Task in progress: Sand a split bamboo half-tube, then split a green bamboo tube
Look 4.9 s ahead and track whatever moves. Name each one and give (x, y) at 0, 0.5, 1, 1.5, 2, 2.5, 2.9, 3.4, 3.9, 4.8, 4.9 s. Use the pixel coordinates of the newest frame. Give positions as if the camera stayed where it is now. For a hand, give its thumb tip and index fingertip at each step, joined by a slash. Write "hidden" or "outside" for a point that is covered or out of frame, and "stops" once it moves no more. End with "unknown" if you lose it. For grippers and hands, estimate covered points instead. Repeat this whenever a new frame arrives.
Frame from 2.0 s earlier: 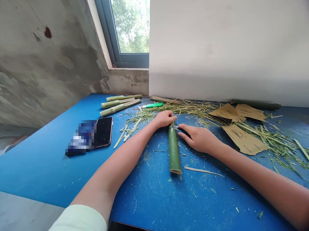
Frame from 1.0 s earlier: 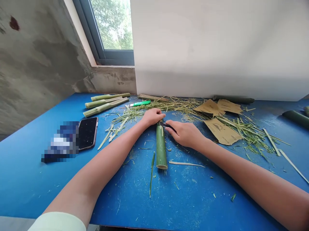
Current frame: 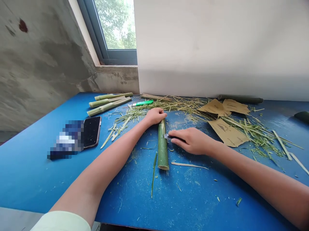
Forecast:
green bamboo tube: (163, 145) (162, 145) (165, 143) (169, 143) (170, 144) (170, 143) (168, 143) (169, 143) (168, 143) (169, 141) (169, 141)
black utility knife: (173, 137) (172, 136) (172, 181) (183, 122) (175, 122) (182, 135) (191, 147) (176, 127) (180, 144) (178, 139) (178, 139)
left hand: (166, 114)/(162, 118) (165, 114)/(161, 118) (164, 114)/(161, 117) (168, 114)/(164, 117) (169, 114)/(166, 117) (169, 114)/(166, 117) (169, 114)/(166, 117) (169, 113)/(165, 117) (168, 113)/(165, 117) (172, 118)/(168, 116) (169, 118)/(168, 114)
right hand: (172, 140)/(167, 136) (171, 139)/(167, 135) (178, 181)/(175, 174) (182, 124)/(181, 120) (173, 124)/(171, 120) (180, 137)/(175, 133) (194, 151)/(189, 147) (174, 130)/(171, 127) (179, 146)/(173, 142) (177, 142)/(174, 138) (176, 142)/(173, 138)

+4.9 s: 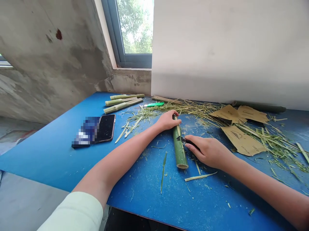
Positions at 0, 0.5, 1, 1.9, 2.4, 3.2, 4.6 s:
green bamboo tube: (179, 143) (175, 139) (175, 140) (175, 139) (177, 148) (176, 148) (175, 151)
black utility knife: (188, 142) (185, 138) (185, 145) (183, 172) (197, 133) (188, 123) (188, 128)
left hand: (180, 121)/(179, 117) (180, 123)/(180, 118) (178, 123)/(180, 118) (177, 123)/(180, 118) (183, 120)/(184, 122) (178, 124)/(181, 121) (176, 124)/(176, 123)
right hand: (187, 144)/(183, 141) (183, 141)/(180, 138) (183, 148)/(181, 145) (186, 178)/(182, 171) (197, 136)/(194, 131) (185, 125)/(184, 122) (185, 130)/(182, 127)

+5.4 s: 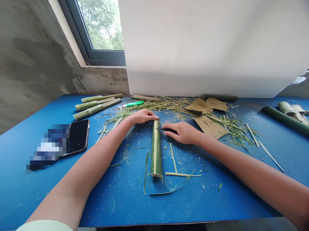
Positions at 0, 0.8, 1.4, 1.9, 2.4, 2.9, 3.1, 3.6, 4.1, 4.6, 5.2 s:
green bamboo tube: (156, 148) (154, 144) (153, 142) (152, 138) (152, 137) (153, 137) (154, 142) (156, 152) (156, 157) stops
black utility knife: (168, 130) (164, 134) (162, 142) (159, 135) (161, 152) (165, 143) (163, 128) (164, 125) stops
left hand: (160, 119)/(154, 122) (159, 116)/(153, 119) (158, 117)/(152, 117) (157, 116)/(152, 114) (155, 116)/(152, 114) (155, 114)/(152, 114) (156, 114)/(152, 116) (162, 116)/(150, 119) (166, 114)/(150, 119) (164, 115)/(151, 119) (164, 113)/(152, 121)
right hand: (165, 133)/(161, 130) (162, 137)/(160, 133) (161, 145)/(159, 143) (158, 139)/(156, 135) (160, 155)/(158, 152) (163, 147)/(160, 145) (163, 132)/(162, 128) (162, 128)/(161, 125) (162, 127)/(162, 124) (161, 128)/(161, 126) (162, 129)/(162, 126)

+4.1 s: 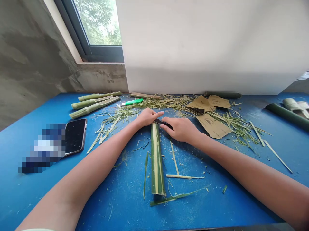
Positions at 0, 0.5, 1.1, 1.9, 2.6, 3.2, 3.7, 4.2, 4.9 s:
green bamboo tube: (157, 158) (157, 158) (157, 156) (158, 156) (158, 155) (156, 156) (156, 153) (156, 153) (158, 151)
black utility knife: (164, 123) (164, 124) (165, 124) (167, 125) (167, 125) (167, 135) (167, 129) (165, 127) (165, 131)
left hand: (166, 112)/(150, 117) (165, 113)/(151, 118) (165, 111)/(152, 120) (166, 113)/(153, 120) (165, 109)/(155, 121) (160, 115)/(151, 118) (164, 113)/(153, 119) (161, 118)/(155, 121) (160, 116)/(154, 120)
right hand: (162, 126)/(162, 123) (161, 127)/(162, 125) (163, 128)/(162, 125) (162, 128)/(162, 125) (164, 128)/(163, 125) (164, 138)/(162, 136) (164, 133)/(163, 129) (162, 130)/(164, 128) (162, 134)/(162, 130)

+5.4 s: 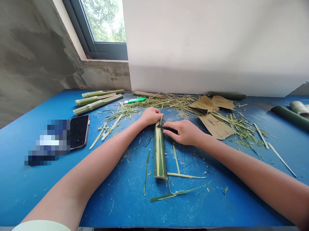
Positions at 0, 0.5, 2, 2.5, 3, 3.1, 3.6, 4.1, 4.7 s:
green bamboo tube: (160, 150) (161, 149) (165, 145) (164, 147) (165, 143) (164, 143) (153, 136) (164, 146) (165, 147)
black utility knife: (168, 128) (168, 128) (187, 154) (171, 131) (175, 128) (175, 128) (174, 129) (174, 129) (175, 134)
left hand: (163, 116)/(157, 119) (166, 114)/(158, 119) (165, 113)/(160, 117) (167, 118)/(163, 117) (170, 118)/(165, 114) (168, 117)/(165, 114) (163, 111)/(160, 109) (164, 114)/(163, 116) (165, 115)/(163, 115)
right hand: (164, 132)/(163, 129) (167, 131)/(166, 128) (183, 154)/(186, 151) (171, 135)/(168, 130) (173, 131)/(171, 126) (173, 131)/(170, 126) (174, 131)/(171, 125) (173, 133)/(170, 128) (172, 138)/(168, 133)

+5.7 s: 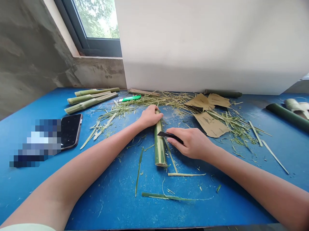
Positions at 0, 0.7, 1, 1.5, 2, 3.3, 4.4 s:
green bamboo tube: (160, 141) (160, 135) (160, 133) stops
black utility knife: (169, 135) (169, 132) (170, 131) (169, 131) (169, 141) (171, 145) (171, 146)
right hand: (169, 139)/(166, 134) (169, 135)/(166, 130) (168, 134)/(165, 129) (167, 134)/(164, 130) (168, 146)/(164, 142) (170, 149)/(162, 144) (170, 150)/(165, 145)

